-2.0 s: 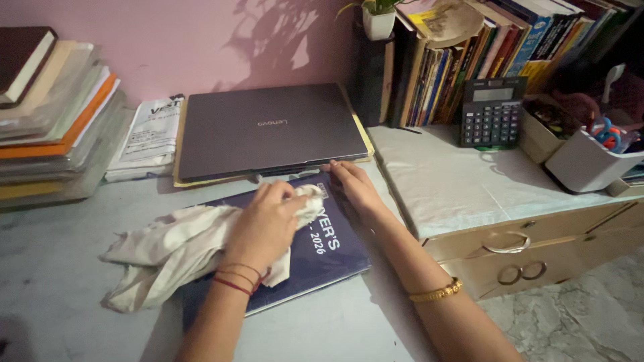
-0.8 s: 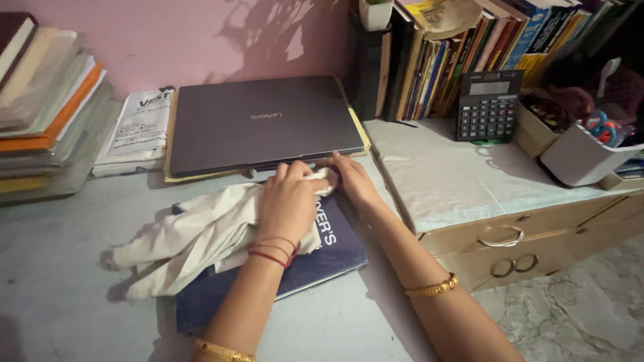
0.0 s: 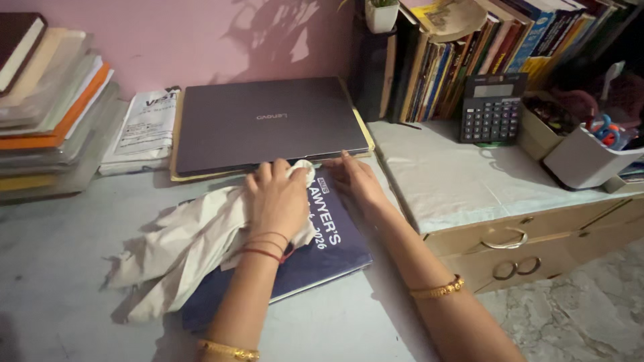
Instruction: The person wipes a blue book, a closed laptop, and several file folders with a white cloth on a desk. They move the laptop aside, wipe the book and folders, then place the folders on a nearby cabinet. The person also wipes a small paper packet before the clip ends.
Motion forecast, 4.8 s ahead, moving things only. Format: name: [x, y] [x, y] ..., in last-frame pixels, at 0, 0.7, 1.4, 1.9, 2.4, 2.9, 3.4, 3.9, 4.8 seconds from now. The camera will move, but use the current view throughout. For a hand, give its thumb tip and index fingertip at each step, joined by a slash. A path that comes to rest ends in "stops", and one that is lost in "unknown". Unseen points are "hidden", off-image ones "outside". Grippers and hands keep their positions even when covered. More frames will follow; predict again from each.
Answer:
white cloth: [199, 241] [185, 259] [218, 241] [218, 250] [220, 261] [209, 275] [170, 293] [105, 320] [152, 281]
left hand: [301, 183]/[303, 173] [292, 194]/[292, 183] [340, 221]/[347, 209] [345, 247]/[360, 232] [350, 268]/[365, 250] [330, 283]/[350, 264] [293, 295]/[312, 268] [229, 294]/[245, 263] [293, 257]/[303, 226]
right hand: [346, 153]/[325, 165] [346, 153]/[326, 166] [346, 155]/[327, 167] [341, 154]/[322, 166] [322, 174]/[325, 168] [300, 194]/[304, 178] [291, 205]/[290, 189] [290, 204]/[289, 187] [314, 174]/[299, 185]

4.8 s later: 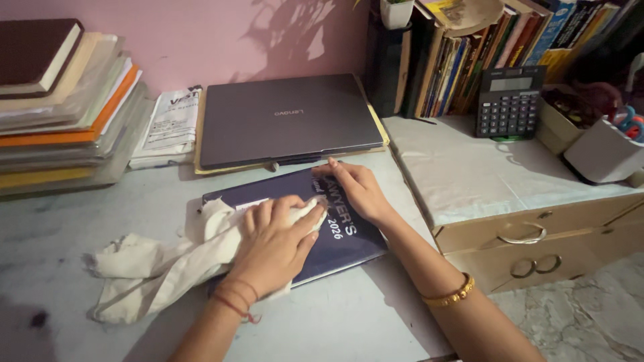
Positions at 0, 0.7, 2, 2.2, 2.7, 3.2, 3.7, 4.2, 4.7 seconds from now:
white cloth: [186, 256] [198, 227] [279, 186] [267, 234] [252, 237] [240, 242] [231, 259] [229, 272] [224, 285]
left hand: [314, 238]/[323, 210] [322, 192]/[315, 170] [231, 201]/[234, 192] [253, 221]/[264, 227] [218, 191]/[213, 186] [179, 185]/[182, 180] [176, 182]/[182, 181] [203, 183]/[204, 189] [202, 180]/[205, 183]
right hand: [333, 162]/[318, 173] [340, 157]/[320, 156] [357, 157]/[352, 142] [316, 179]/[317, 164] [269, 233]/[280, 185] [239, 245]/[244, 191] [229, 262]/[219, 206] [229, 281]/[214, 230] [221, 280]/[206, 255]

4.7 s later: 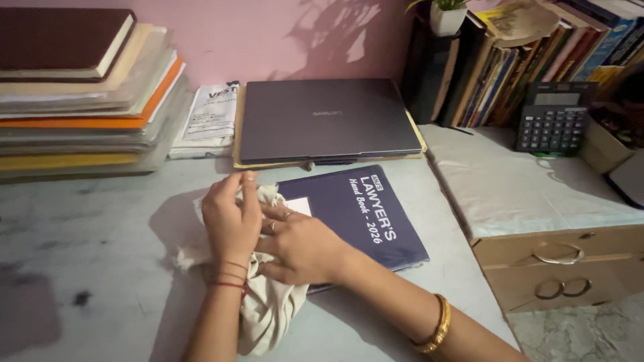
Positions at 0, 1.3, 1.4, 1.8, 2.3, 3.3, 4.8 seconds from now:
white cloth: [265, 277] [292, 233] [298, 232] [309, 233] [313, 242] [317, 254] [292, 235]
left hand: [251, 174]/[251, 177] [378, 199]/[360, 167] [384, 202]/[370, 167] [397, 214]/[388, 182] [408, 229]/[398, 197] [415, 261]/[421, 224] [366, 206]/[358, 182]
right hand: [262, 271]/[247, 246] [378, 151]/[358, 163] [378, 151]/[359, 162] [385, 145]/[362, 160] [401, 139]/[364, 158] [397, 137]/[360, 157] [361, 163]/[355, 164]

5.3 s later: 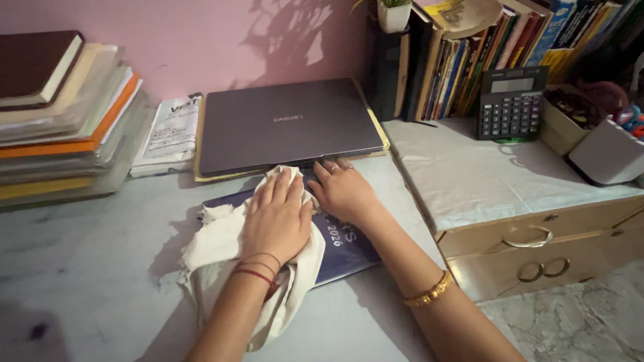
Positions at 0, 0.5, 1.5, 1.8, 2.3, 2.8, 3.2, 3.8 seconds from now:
white cloth: [241, 256] [213, 263] [195, 300] [195, 304] [199, 310] [184, 319] [188, 316] [201, 303]
left hand: [308, 204]/[297, 177] [264, 205]/[254, 179] [234, 232]/[225, 203] [246, 241]/[242, 211] [274, 265]/[278, 247] [254, 279]/[262, 247] [238, 253]/[243, 226] [208, 233]/[220, 210]
right hand: [312, 185]/[318, 166] [290, 198]/[299, 170] [269, 219]/[270, 187] [270, 217]/[272, 187] [269, 217]/[272, 186] [265, 218]/[272, 186] [269, 222]/[270, 186] [255, 258]/[239, 239]

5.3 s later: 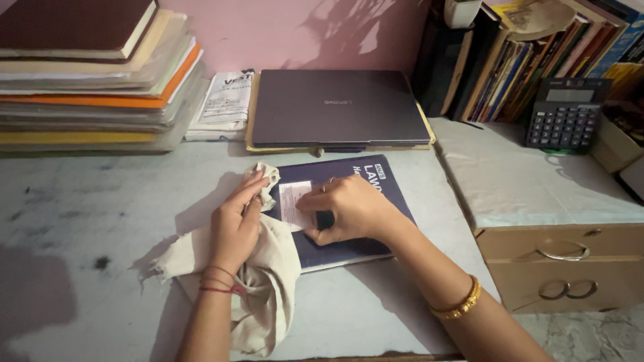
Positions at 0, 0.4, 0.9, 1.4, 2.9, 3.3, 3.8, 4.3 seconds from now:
white cloth: [247, 263] [249, 265] [243, 278] [256, 245] [297, 208] [309, 217] [299, 244] [293, 256]
left hand: [255, 199]/[266, 178] [259, 203]/[268, 179] [279, 226]/[292, 206] [319, 198]/[318, 171] [378, 175]/[378, 149] [392, 197]/[396, 181] [383, 233]/[393, 213] [388, 259]/[404, 238]
right hand: [316, 228]/[303, 206] [327, 199]/[320, 180] [332, 171]/[321, 174] [343, 158]/[325, 160] [414, 149]/[390, 153] [411, 149]/[387, 156] [379, 156]/[376, 153] [356, 167]/[358, 156]

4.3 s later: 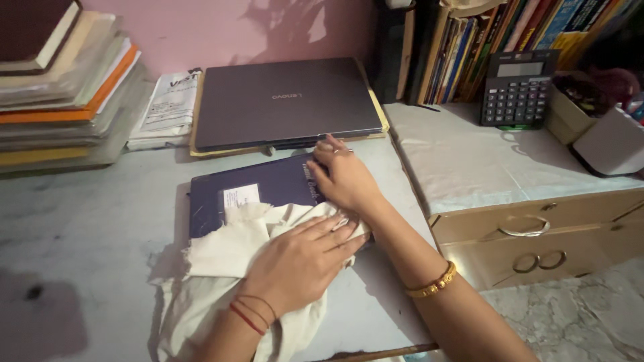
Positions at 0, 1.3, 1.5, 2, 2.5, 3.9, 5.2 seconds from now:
white cloth: [241, 269] [177, 297] [191, 281] [200, 262] [225, 259] [286, 266] [251, 264]
left hand: [343, 261]/[359, 237] [234, 250]/[238, 213] [243, 221]/[244, 186] [262, 182]/[252, 158] [285, 186]/[280, 156] [224, 165]/[236, 153] [176, 182]/[191, 166]
right hand: [311, 165]/[315, 153] [298, 186]/[303, 157] [298, 185]/[304, 156] [299, 185]/[303, 157] [304, 181]/[302, 156] [261, 193]/[256, 175] [219, 228]/[210, 189]

